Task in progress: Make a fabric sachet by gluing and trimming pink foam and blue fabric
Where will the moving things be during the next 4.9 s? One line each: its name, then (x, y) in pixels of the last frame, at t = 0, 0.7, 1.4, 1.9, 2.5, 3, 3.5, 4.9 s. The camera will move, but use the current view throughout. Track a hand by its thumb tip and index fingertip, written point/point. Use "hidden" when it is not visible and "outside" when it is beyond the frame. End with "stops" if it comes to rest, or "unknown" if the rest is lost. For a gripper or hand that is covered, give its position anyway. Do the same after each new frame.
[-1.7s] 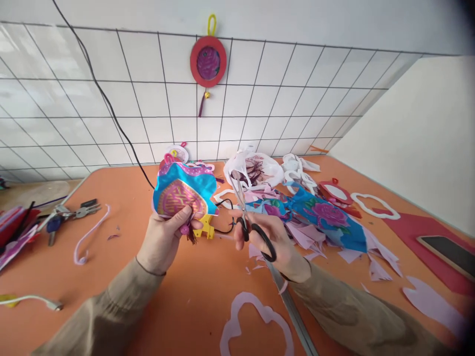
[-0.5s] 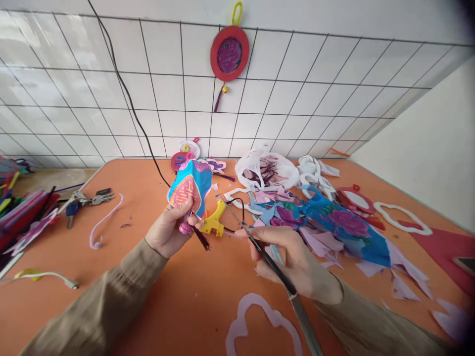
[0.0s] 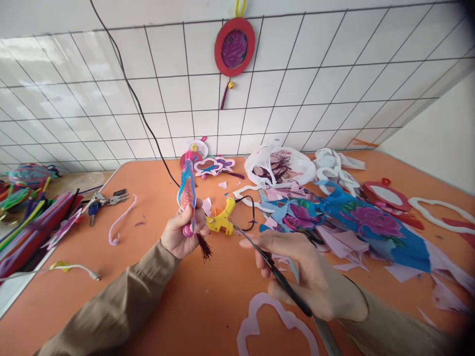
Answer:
blue fabric and pink foam sachet: (188, 193) (194, 183) stops
black-handled scissors: (264, 256) (257, 232) (259, 232) (258, 235) stops
left hand: (196, 209)/(198, 207) (208, 197)/(204, 201) stops
right hand: (261, 278)/(244, 251) (256, 248)/(249, 234) (257, 245)/(247, 223) (256, 248)/(246, 227) (255, 250)/(246, 226) (255, 246)/(248, 223) (256, 245)/(247, 224) (255, 247)/(244, 227)

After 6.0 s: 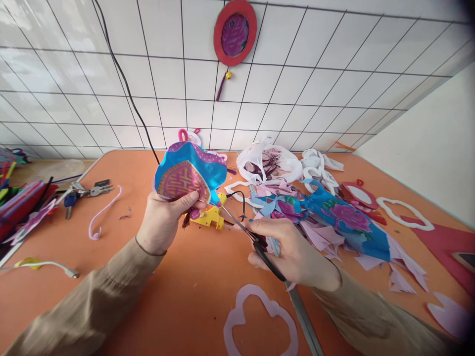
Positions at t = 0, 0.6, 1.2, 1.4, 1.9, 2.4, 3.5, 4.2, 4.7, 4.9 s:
left hand: (203, 192)/(199, 194) (199, 187)/(197, 194) (197, 187)/(196, 196) (197, 187)/(196, 194) (198, 188)/(197, 195) (199, 188)/(197, 193) (198, 188)/(195, 194) (199, 188)/(194, 195) (196, 187)/(193, 196) (195, 186)/(192, 194)
right hand: (248, 251)/(259, 252) (247, 251)/(232, 241) (248, 253)/(233, 241) (248, 252)/(235, 243) (248, 255)/(235, 243) (249, 254)/(237, 246) (247, 253)/(239, 246) (247, 253)/(240, 245) (254, 257)/(243, 247) (256, 259)/(243, 247)

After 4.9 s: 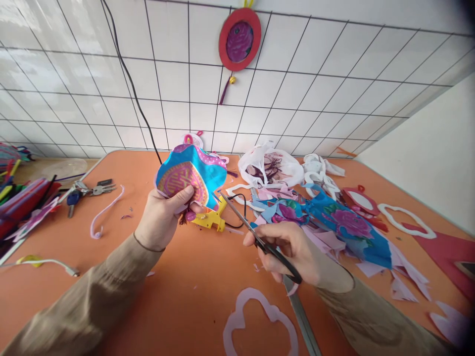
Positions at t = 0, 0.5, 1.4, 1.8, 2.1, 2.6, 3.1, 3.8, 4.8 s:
blue fabric and pink foam sachet: (190, 177) (198, 187) (203, 197) (202, 195) (203, 196) (201, 194) (202, 194) (207, 199) (206, 199)
black-handled scissors: (258, 239) (267, 252) (260, 260) stops
left hand: (198, 187)/(195, 196) (197, 189)/(186, 205) (202, 203)/(191, 206) (200, 200)/(187, 209) (202, 200)/(191, 206) (200, 198)/(185, 209) (202, 198)/(189, 207) (204, 204)/(197, 206) (204, 203)/(198, 209)
right hand: (258, 262)/(244, 249) (275, 279)/(254, 267) (278, 276)/(251, 280) (275, 271)/(251, 276) (273, 273)/(250, 274) (277, 278)/(252, 277) (274, 274)/(250, 273) (265, 280)/(246, 277) (271, 279)/(252, 278)

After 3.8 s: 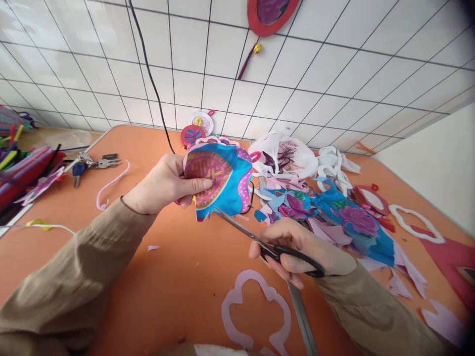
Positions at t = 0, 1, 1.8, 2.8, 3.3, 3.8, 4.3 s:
blue fabric and pink foam sachet: (219, 178) (219, 177) (221, 181) (220, 183) (219, 185) (219, 186) (220, 190)
left hand: (216, 184)/(207, 185) (217, 182)/(209, 188) (216, 186)/(212, 186) (217, 186)/(216, 187) stops
right hand: (274, 264)/(250, 258) (281, 263)/(256, 260) (274, 265)/(251, 260) (272, 266)/(254, 260) (271, 270)/(253, 259) (264, 272)/(253, 259) (262, 275)/(255, 262)

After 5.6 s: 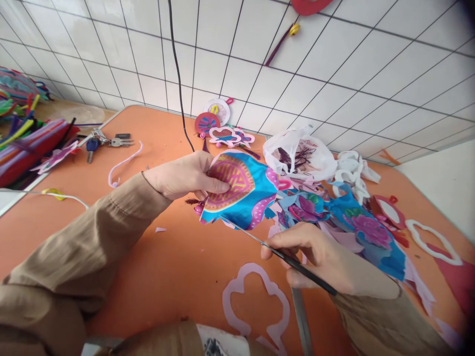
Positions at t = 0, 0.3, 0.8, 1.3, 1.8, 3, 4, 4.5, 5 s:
blue fabric and pink foam sachet: (239, 190) (239, 193) (237, 197) (238, 187) (232, 144) (224, 205) (226, 212) (229, 217) (223, 213)
black-handled scissors: (276, 251) (275, 252) (274, 254) (257, 241) (245, 231) (250, 244) stops
left hand: (235, 192)/(223, 197) (234, 195)/(221, 199) (234, 200)/(224, 204) (235, 187)/(225, 191) (232, 146)/(225, 152) (239, 219)/(226, 218) (240, 231)/(226, 225) (237, 225)/(226, 220) (226, 218)/(218, 210)
right hand: (273, 280)/(264, 266) (271, 281)/(265, 268) (271, 282)/(272, 280) unknown

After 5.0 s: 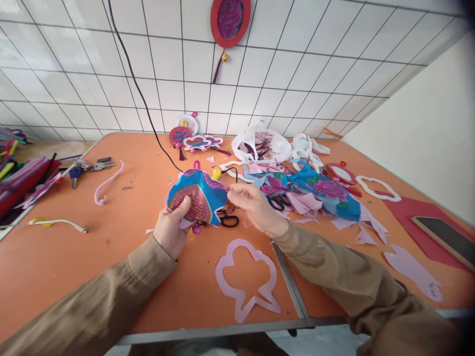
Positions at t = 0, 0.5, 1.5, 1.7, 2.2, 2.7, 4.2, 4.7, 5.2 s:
blue fabric and pink foam sachet: (198, 197) (200, 201) (205, 225) (205, 224) (211, 231) (207, 234) (182, 239) (182, 234) (189, 234)
black-handled scissors: (228, 220) (228, 220) hidden hidden hidden hidden (224, 216) (227, 223) (228, 203)
left hand: (198, 196)/(195, 198) (200, 199)/(197, 202) (196, 202)/(197, 225) (206, 212)/(201, 222) (209, 225)/(217, 228) (202, 229)/(212, 226) (183, 223)/(183, 225) (180, 215)/(181, 220) (184, 220)/(187, 223)
right hand: (222, 196)/(223, 202) (214, 209)/(218, 209) (213, 214)/(219, 218) (214, 212)/(220, 217) (209, 225)/(207, 227) (215, 229)/(214, 241) (229, 216)/(216, 222) (230, 222)/(216, 224) (228, 204)/(214, 200)

